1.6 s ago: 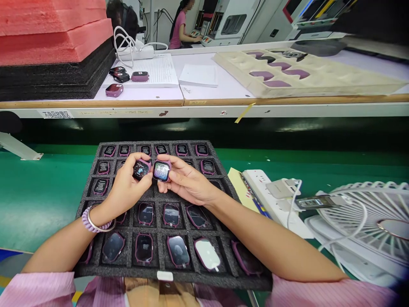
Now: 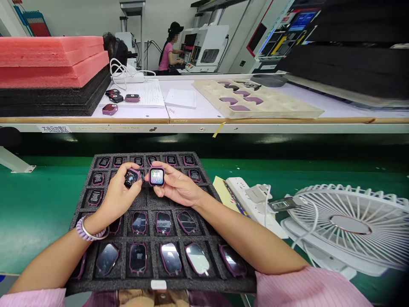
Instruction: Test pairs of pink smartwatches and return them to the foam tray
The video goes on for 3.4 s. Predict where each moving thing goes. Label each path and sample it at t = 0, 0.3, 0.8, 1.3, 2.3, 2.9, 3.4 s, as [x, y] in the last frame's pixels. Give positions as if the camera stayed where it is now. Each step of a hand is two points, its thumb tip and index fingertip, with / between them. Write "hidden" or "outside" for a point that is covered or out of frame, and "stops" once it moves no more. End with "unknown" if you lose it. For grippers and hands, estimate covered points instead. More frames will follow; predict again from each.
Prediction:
pink smartwatch: [132, 177] [132, 178] [137, 174] [140, 175] [142, 177] [145, 178] [145, 180]
left hand: [139, 180]/[137, 168] [140, 180]/[138, 168] [144, 176]/[140, 161] [143, 174]/[140, 164] [144, 180]/[141, 169] [146, 179]/[145, 170] [147, 180]/[145, 172]
right hand: [163, 178]/[150, 165] [163, 178]/[150, 166] [160, 171]/[150, 161] [159, 176]/[152, 164] [157, 184]/[152, 169] [155, 180]/[152, 171] [158, 184]/[152, 172]

